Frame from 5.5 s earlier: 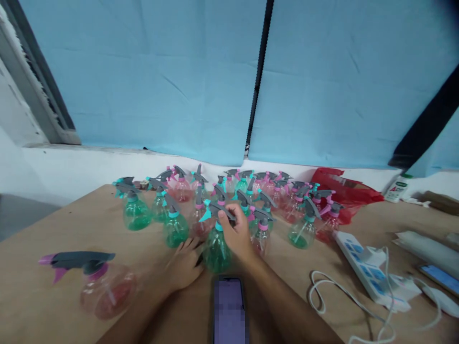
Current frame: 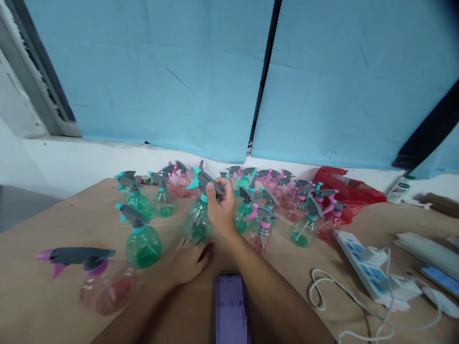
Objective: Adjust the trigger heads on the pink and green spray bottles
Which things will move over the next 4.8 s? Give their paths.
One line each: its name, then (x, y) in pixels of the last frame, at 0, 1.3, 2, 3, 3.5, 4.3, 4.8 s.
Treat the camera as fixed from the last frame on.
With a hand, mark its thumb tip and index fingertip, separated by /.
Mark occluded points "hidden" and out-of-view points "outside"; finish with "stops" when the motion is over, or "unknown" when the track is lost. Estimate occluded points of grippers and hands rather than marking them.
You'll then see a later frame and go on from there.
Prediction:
green spray bottle with grey trigger head: (200, 214) (222, 243) (219, 243) (212, 231) (169, 219) (171, 223) (171, 223)
right hand: (209, 186)/(212, 186) (218, 227)/(213, 229) (216, 230)/(209, 232) (208, 208)/(212, 211) (160, 200)/(166, 205) (195, 192)/(205, 177) (202, 202)/(199, 195)

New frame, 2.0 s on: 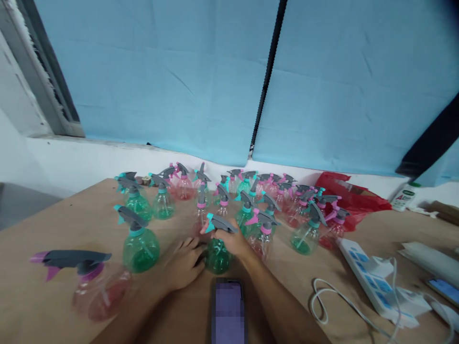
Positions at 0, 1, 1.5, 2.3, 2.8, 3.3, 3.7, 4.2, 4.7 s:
green spray bottle with grey trigger head: (218, 248) (211, 236) (166, 223) (168, 226) stops
pink spray bottle with grey trigger head: (202, 216) (202, 216) (202, 216) (201, 218) (205, 221) (222, 241) (222, 244) stops
right hand: (215, 235)/(208, 237) (208, 212)/(212, 215) (159, 203)/(165, 207) (195, 196)/(206, 180) (201, 206)/(199, 198) (217, 225)/(209, 220) (220, 229)/(211, 228) stops

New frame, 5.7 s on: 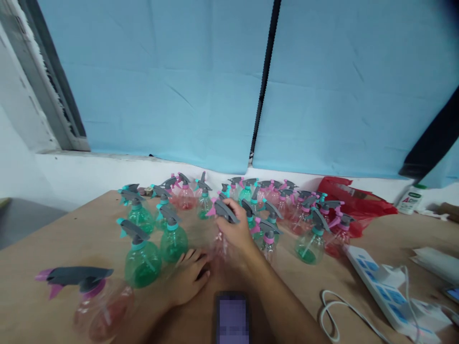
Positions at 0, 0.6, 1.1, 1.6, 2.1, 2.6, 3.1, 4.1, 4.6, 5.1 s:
pink spray bottle with grey trigger head: (224, 240) (196, 231) stops
pink spray bottle with grey trigger head: (225, 216) (225, 216) (223, 221) (221, 225) (222, 237) (226, 250) (226, 250) (225, 251) (224, 239) (216, 230)
right hand: (217, 219)/(217, 214) (184, 211)/(189, 206) (213, 199)/(216, 185) (217, 211)/(215, 196) (216, 222)/(215, 209) (223, 234)/(216, 234) (224, 233)/(215, 232) (221, 235)/(214, 234) (218, 219)/(218, 212) (211, 207)/(222, 196)

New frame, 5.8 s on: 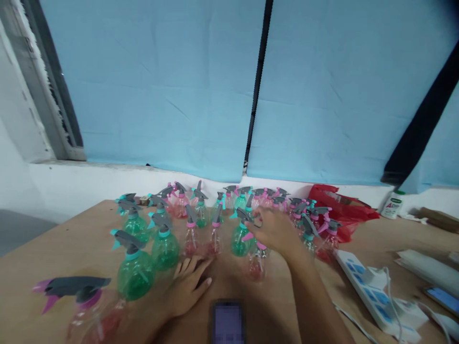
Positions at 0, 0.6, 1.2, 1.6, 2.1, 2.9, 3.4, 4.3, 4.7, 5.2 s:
pink spray bottle with grey trigger head: (257, 259) (224, 265) (219, 268) (218, 268) (218, 267) (218, 265) (219, 264) (253, 259) (264, 257) (263, 259)
left hand: (209, 279)/(213, 259) (211, 277)/(211, 255) (203, 278)/(203, 272) stops
right hand: (249, 221)/(253, 218) (226, 240)/(224, 242) (211, 251)/(207, 246) (215, 250)/(210, 252) (215, 251)/(211, 252) (214, 248)/(206, 247) (212, 244)/(208, 241) (257, 237)/(253, 238) (267, 234)/(267, 235) (248, 221)/(246, 211)

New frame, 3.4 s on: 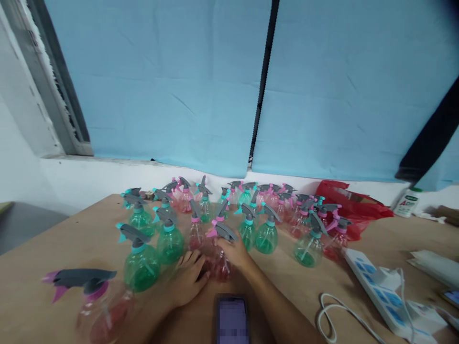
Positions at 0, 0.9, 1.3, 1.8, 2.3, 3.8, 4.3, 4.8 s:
pink spray bottle with grey trigger head: (223, 260) (259, 256) (270, 254) stops
green spray bottle with grey trigger head: (247, 230) (247, 230) (247, 230) (247, 230) (246, 233) (219, 256) (222, 259) (223, 258)
right hand: (216, 239)/(212, 236) (262, 233)/(258, 234) (272, 230)/(272, 232) (253, 217)/(251, 207) (249, 216)/(250, 227) (211, 234)/(213, 222) (216, 241)/(207, 242) (216, 241)/(210, 245)

